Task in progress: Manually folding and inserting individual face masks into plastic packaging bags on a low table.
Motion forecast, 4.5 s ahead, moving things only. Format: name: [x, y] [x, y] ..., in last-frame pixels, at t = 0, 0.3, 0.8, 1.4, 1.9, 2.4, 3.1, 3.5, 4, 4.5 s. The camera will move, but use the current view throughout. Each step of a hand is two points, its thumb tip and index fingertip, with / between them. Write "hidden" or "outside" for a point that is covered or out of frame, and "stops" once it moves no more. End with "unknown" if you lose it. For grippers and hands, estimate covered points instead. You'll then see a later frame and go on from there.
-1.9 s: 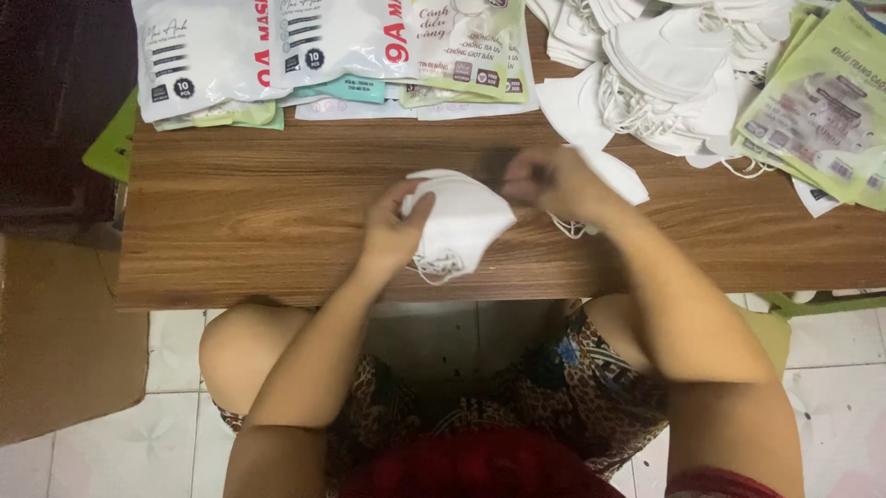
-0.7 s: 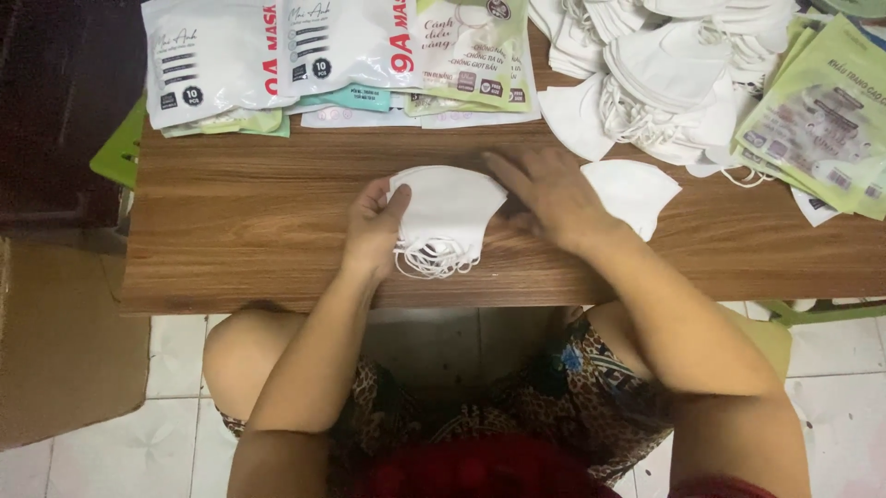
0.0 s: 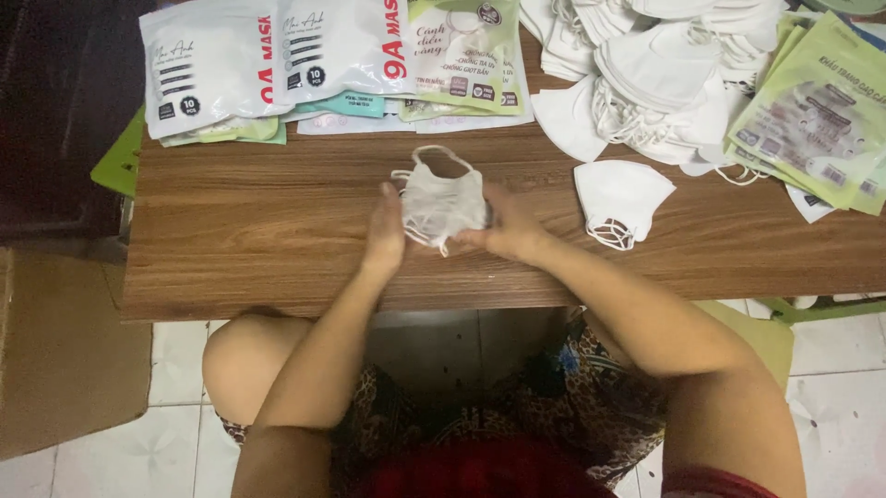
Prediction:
stack of white folded masks: [443, 206] [447, 210] [455, 223] [463, 245] [435, 227] [418, 263] [423, 261] stops
left hand: [387, 187]/[415, 182] [396, 194]/[417, 181] [406, 193]/[414, 176] [445, 241]/[427, 174] [376, 188]/[396, 170] [381, 181]/[417, 202] [389, 173]/[438, 198] [387, 185]/[432, 202] [388, 180]/[435, 202] [391, 187]/[438, 205]
right hand: [452, 240]/[466, 192] [464, 229]/[468, 213] [464, 223]/[464, 189] [471, 241]/[472, 197] [441, 226]/[444, 202] [438, 255]/[432, 228] [456, 230]/[445, 205] [446, 253]/[440, 216] [446, 245]/[441, 209] [434, 264]/[433, 228]

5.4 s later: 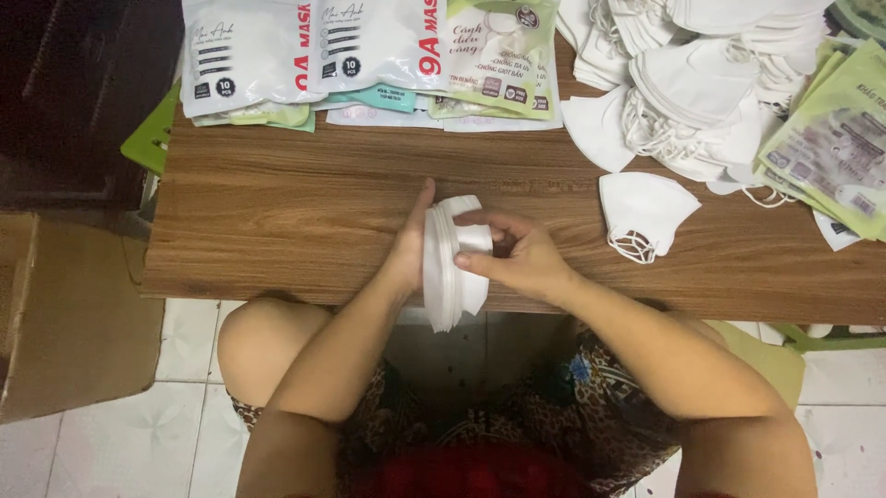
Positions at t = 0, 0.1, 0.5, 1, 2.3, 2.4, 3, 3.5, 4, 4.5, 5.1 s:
right hand: [461, 266]/[462, 224] [462, 264]/[462, 225] [470, 246]/[459, 215] [459, 265]/[457, 223] [470, 246]/[460, 211] [470, 249]/[460, 216] [461, 255]/[459, 203] [457, 271]/[455, 217] [459, 275]/[459, 215] [462, 282]/[461, 216] [464, 285]/[463, 212]

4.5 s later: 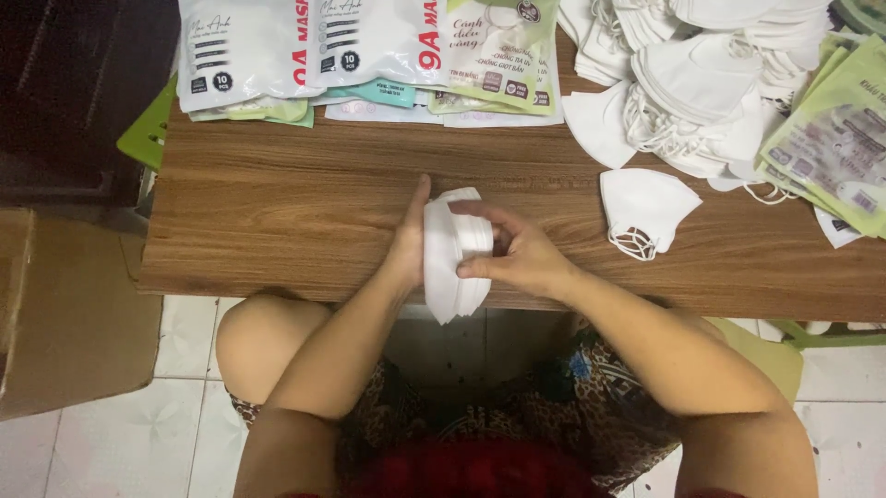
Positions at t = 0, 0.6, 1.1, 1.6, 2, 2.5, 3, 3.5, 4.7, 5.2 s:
stack of white folded masks: [455, 255] [453, 255] [459, 256] [484, 194] [476, 196] [482, 202] [480, 210] [482, 216] [394, 160] [385, 159]
left hand: [421, 177]/[454, 201] [426, 175]/[453, 202] [454, 205]/[448, 210] [475, 260]/[438, 178] [461, 229]/[457, 204] [467, 219]/[463, 197] [475, 227]/[471, 198] [475, 228]/[470, 200] [413, 191]/[410, 182] [410, 192]/[403, 174]
right hand: [461, 278]/[461, 211] [463, 281]/[463, 208] [467, 265]/[467, 209] [509, 219]/[503, 189] [494, 223]/[497, 174] [494, 219]/[493, 184] [495, 224]/[500, 205] [504, 228]/[507, 215] [577, 454]/[556, 417] [645, 218]/[637, 219]

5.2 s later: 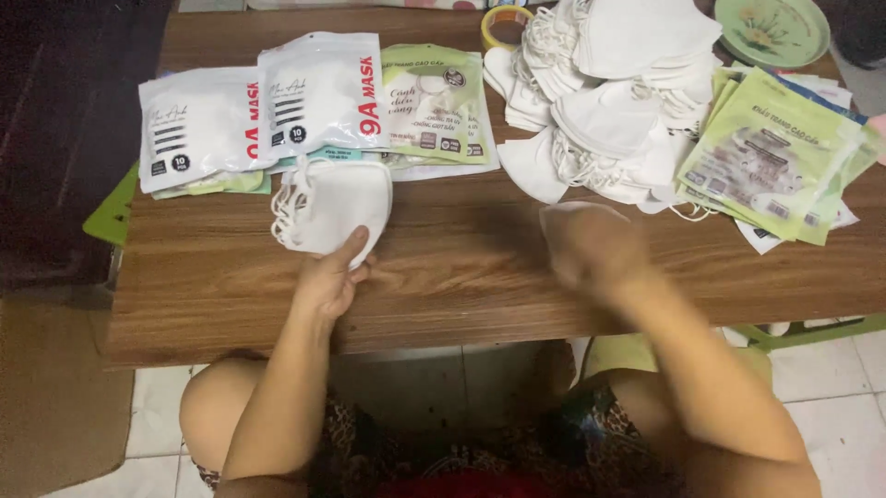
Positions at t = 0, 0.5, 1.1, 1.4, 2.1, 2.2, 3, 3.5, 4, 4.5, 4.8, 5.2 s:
stack of white folded masks: [336, 209] [332, 200] [330, 200] [329, 200] [305, 197] [300, 198] [426, 257] [456, 246] [554, 178] [549, 182] [509, 202] [412, 251]
green plastic packaging bag: [767, 152] [767, 142] [763, 142] [767, 139] [563, 227] [500, 243] [432, 255] [432, 255] [420, 251] [388, 251] [380, 250] [369, 261]
left hand: [361, 237]/[356, 221] [354, 230]/[347, 218] [352, 232]/[348, 218] [350, 230]/[347, 219] [339, 215]/[328, 213] [333, 214]/[323, 212] [438, 283]/[428, 283] [446, 296]/[440, 277] [425, 290]/[418, 247] [438, 260]/[420, 236] [427, 264]/[418, 237] [423, 262]/[414, 244]
right hand: [574, 241]/[568, 243] [706, 201]/[715, 171] [712, 198]/[716, 178] [718, 196]/[716, 186] [537, 179]/[527, 140] [478, 206]/[468, 164] [442, 270]/[432, 251] [467, 250]/[462, 229] [566, 176]/[569, 157] [561, 188]/[566, 167] [513, 202]/[516, 181] [425, 238]/[422, 237]

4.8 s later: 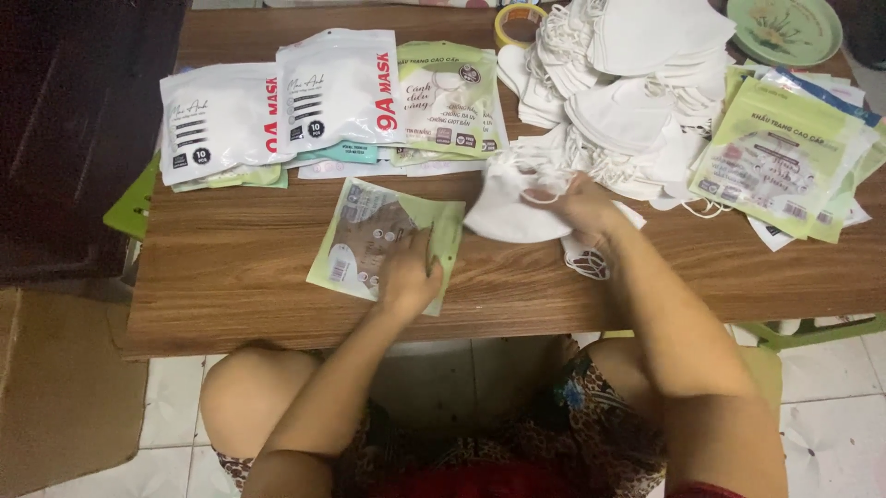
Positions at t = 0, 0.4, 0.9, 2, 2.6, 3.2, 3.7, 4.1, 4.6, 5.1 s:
stack of white folded masks: [521, 199] [421, 245] [445, 252] [399, 273] [434, 302] [305, 187] [238, 120] [244, 128] stops
green plastic packaging bag: [389, 245] [378, 256] [377, 257] [420, 275] [441, 280] [291, 165] [237, 113] [241, 121] stops
left hand: [435, 260]/[426, 233] [431, 258]/[422, 240] [405, 242]/[402, 234] [465, 287]/[471, 247] [407, 247]/[413, 267] [200, 213]/[161, 203] [178, 223]/[151, 211] [264, 218]/[249, 205] [410, 212]/[416, 194] [413, 219]/[416, 208]
right hand: [523, 199]/[526, 178] [434, 234]/[431, 233] [452, 254]/[449, 234] [434, 262]/[436, 246] [452, 281]/[445, 251] [321, 225]/[340, 201] [264, 131]/[291, 152] [384, 315]/[356, 278] [509, 433]/[491, 402] [619, 152]/[628, 133]

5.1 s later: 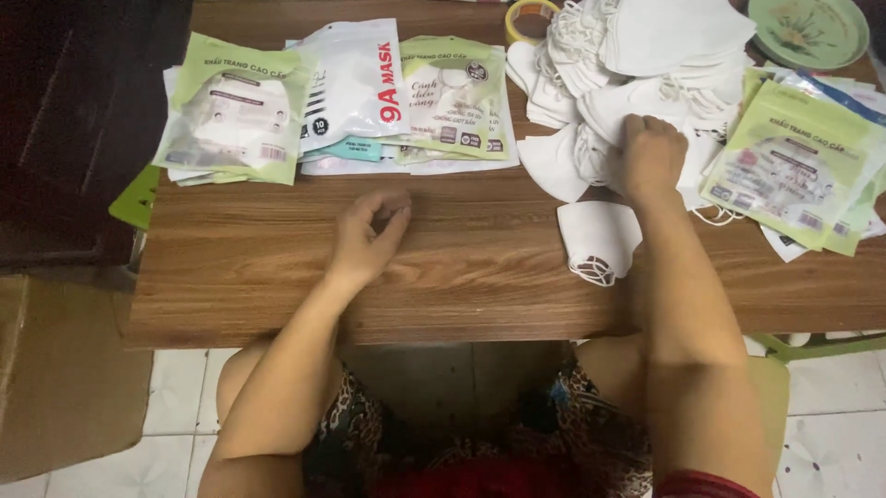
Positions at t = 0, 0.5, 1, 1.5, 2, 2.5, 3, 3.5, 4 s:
bundle of white folded masks: [630, 113] [692, 72] [587, 224] [610, 246] [584, 251] [565, 263] stops
single white folded mask: hidden hidden hidden hidden hidden [553, 237] [527, 237] [462, 224] [466, 231]
left hand: [404, 212]/[408, 201] [420, 215]/[427, 200] [454, 204]/[461, 193] [463, 224]/[471, 213] [466, 234]/[472, 223] [469, 242]/[476, 226] [479, 235]/[465, 206] [441, 207]/[452, 206] [443, 212]/[455, 214]
right hand: [620, 150]/[629, 131] [719, 92]/[730, 67] [611, 205]/[600, 191] [575, 207]/[594, 200] [573, 248]/[585, 214] [554, 250]/[570, 219] [545, 216]/[548, 206] [546, 259]/[552, 219] [566, 250]/[577, 208]

